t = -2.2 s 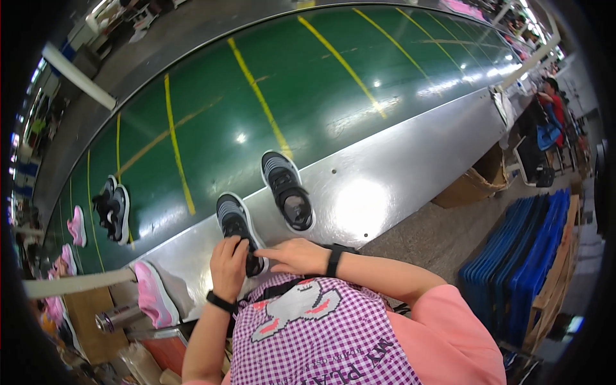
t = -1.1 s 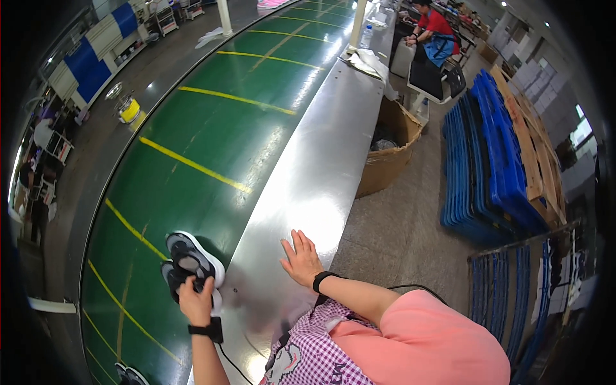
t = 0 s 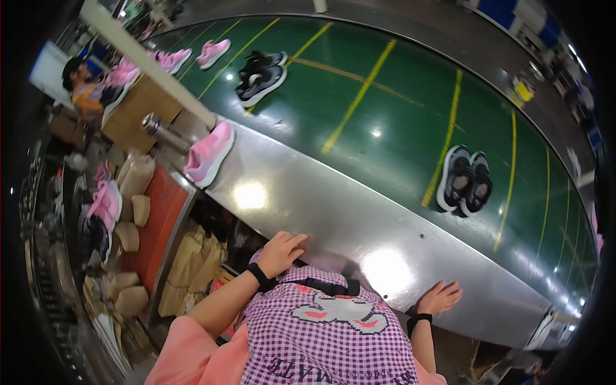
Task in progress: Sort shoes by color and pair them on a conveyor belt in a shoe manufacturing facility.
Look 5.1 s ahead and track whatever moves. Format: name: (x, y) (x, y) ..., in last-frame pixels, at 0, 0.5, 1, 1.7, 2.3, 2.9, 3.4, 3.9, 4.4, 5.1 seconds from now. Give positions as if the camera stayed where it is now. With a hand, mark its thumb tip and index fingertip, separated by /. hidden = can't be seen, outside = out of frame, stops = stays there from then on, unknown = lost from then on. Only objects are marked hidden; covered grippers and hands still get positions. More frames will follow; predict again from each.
black strap sneaker with white sole: (263, 85) (263, 85) (263, 85) (278, 84) (294, 164) (303, 191) (298, 189) stops
black strap sneaker with white sole: (262, 64) (262, 64) (262, 64) (261, 68) (257, 152) (257, 173) stops
left hand: (299, 251)/(305, 237) (281, 211)/(285, 199) (253, 114)/(255, 99) (260, 103)/(260, 94) (280, 203)/(281, 192) (288, 196)/(296, 184) (298, 200)/(304, 189) (294, 211)/(303, 204) (282, 207)/(295, 199) (282, 206)/(294, 199)
right hand: (443, 283)/(458, 283) (452, 281)/(463, 281) (339, 249)/(345, 241) (317, 250)/(320, 247) (304, 194)/(318, 185) (312, 215)/(324, 201) (305, 212)/(318, 199) (303, 218)/(315, 201) (303, 219)/(310, 202) (313, 199)/(309, 210)

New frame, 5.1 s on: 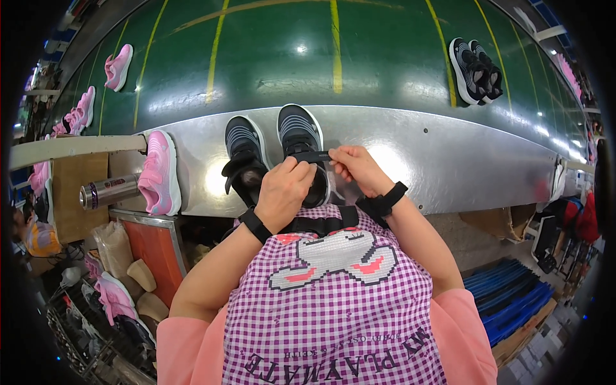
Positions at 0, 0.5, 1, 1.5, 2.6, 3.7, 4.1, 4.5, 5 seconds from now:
black strap sneaker with white sole: (303, 152) (303, 151) (299, 152) (338, 127) (329, 124) stops
black strap sneaker with white sole: (246, 159) (246, 159) (246, 159) (246, 159) (239, 165) (241, 162) (227, 165) (238, 160) (256, 151)
left hand: (304, 182)/(315, 165) (301, 181)/(312, 165) (280, 187)/(280, 175) (239, 187)/(218, 173) (239, 176)/(226, 164) (262, 170)/(262, 163) (245, 183)/(238, 171) (225, 154)/(232, 166) (255, 150)/(262, 162)
right hand: (330, 151)/(332, 166) (323, 158)/(328, 173) (321, 173)/(326, 151) (361, 143)/(365, 128) (261, 153)/(269, 155) (269, 154)/(273, 150) (275, 163)/(274, 151) (252, 204)/(266, 192) (270, 189)/(284, 188)

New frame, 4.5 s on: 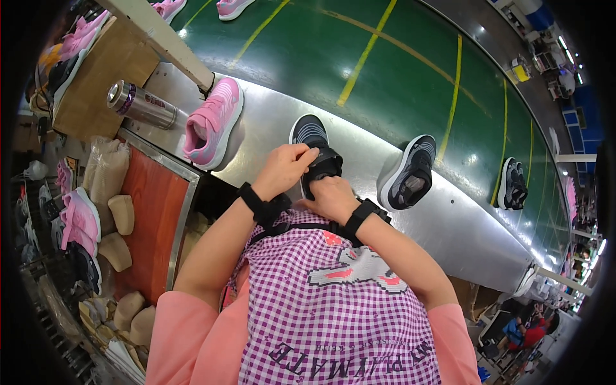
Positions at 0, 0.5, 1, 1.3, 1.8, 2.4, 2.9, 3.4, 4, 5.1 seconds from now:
black strap sneaker with white sole: (411, 173) (411, 173) (411, 173) (411, 173) (411, 173) (411, 173) (411, 173) (419, 168) (408, 168) (493, 156)
black strap sneaker with white sole: (316, 157) (339, 158) (335, 158) (332, 157) (321, 158) (328, 155) (355, 145) (371, 147) (371, 145) (477, 143)
left hand: (311, 145)/(304, 158) (339, 157)/(337, 171) (334, 169)/(321, 181) (320, 166)/(310, 179) (328, 175)/(333, 162) (332, 183)/(336, 168) (345, 188)/(369, 168) (381, 205)/(378, 185) (369, 201)/(369, 182) (459, 163)/(477, 150)
right hand: (302, 203)/(318, 198) (330, 198)/(339, 202) (328, 198)/(337, 203) (318, 195)/(330, 197) (337, 182)/(349, 160) (335, 187)/(344, 169) (433, 213)/(439, 207) (399, 171)/(403, 163) (441, 204)/(449, 196) unknown

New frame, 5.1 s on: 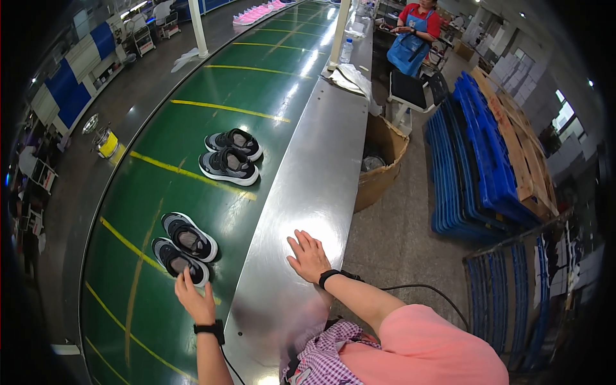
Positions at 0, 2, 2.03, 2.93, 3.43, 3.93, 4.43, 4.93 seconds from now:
black strap sneaker with white sole: (179, 262) (186, 250) stops
left hand: (207, 287)/(185, 269) outside outside outside outside outside outside outside

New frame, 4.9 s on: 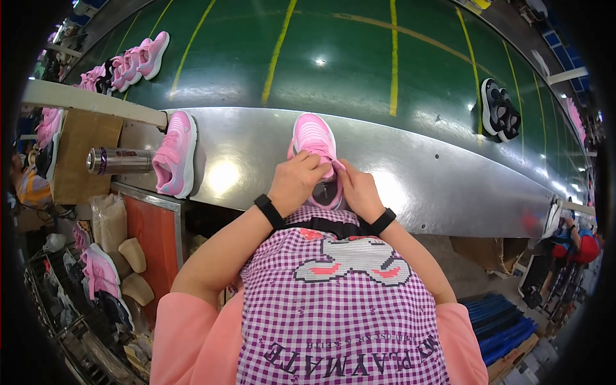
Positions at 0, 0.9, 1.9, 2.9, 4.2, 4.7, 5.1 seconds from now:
pink strap sneaker: (316, 156) (312, 154) (312, 156) (315, 156) (403, 170) (399, 165) (383, 155)
pink strap sneaker: (152, 55) (152, 55) (152, 55) (152, 55) (174, 57) (217, 69) (270, 115)
left hand: (321, 178)/(324, 169) (320, 183)/(328, 167) (314, 177)/(322, 165) (289, 168)/(287, 148) (170, 75)/(166, 67) (230, 96)/(231, 94) (297, 157)/(293, 147)
right hand: (338, 176)/(338, 159) (331, 139)/(332, 158) (328, 167)/(332, 178) (337, 173)/(334, 158) (419, 193)/(418, 194) (415, 187)/(413, 187) (419, 174)/(430, 157)

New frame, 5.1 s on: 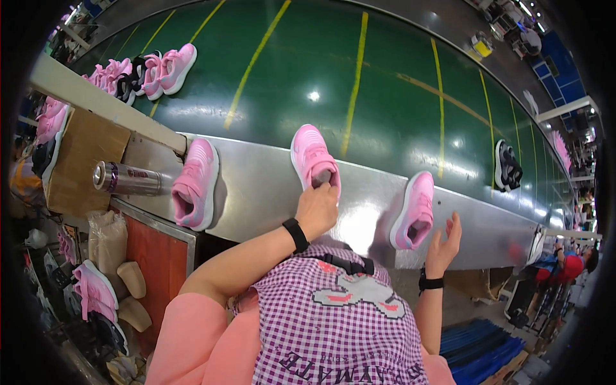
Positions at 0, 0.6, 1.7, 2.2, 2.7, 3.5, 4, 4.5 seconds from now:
pink strap sneaker: (315, 162) (328, 180) (330, 194) (336, 201) (338, 200) (373, 201) (380, 199) (384, 192)
left hand: (336, 207)/(333, 196) (335, 199)/(339, 195) (331, 199)/(324, 215) (342, 195)/(336, 211) (346, 207)/(339, 223) (329, 209)/(325, 207) (367, 245)/(387, 220) (379, 248)/(376, 228)
right hand: (443, 229)/(454, 215) (323, 225)/(324, 210) (324, 226)/(335, 225) (338, 229)/(345, 233) (341, 227)/(347, 235) (357, 230)/(366, 223) (411, 228)/(423, 214) (396, 228)/(407, 213)

